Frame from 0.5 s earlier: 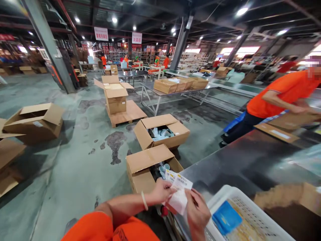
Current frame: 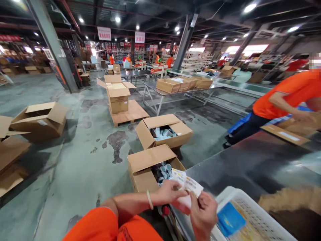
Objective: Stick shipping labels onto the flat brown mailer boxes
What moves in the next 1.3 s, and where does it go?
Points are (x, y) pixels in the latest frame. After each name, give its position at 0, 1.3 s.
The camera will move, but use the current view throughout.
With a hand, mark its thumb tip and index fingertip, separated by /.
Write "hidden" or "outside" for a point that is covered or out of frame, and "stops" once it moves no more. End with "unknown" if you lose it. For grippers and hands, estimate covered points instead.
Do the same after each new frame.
bunch of white shipping labels: (186, 189) (218, 221)
left hand: (190, 191)/(179, 195) (222, 228)/(220, 219)
right hand: (191, 190)/(198, 192) outside

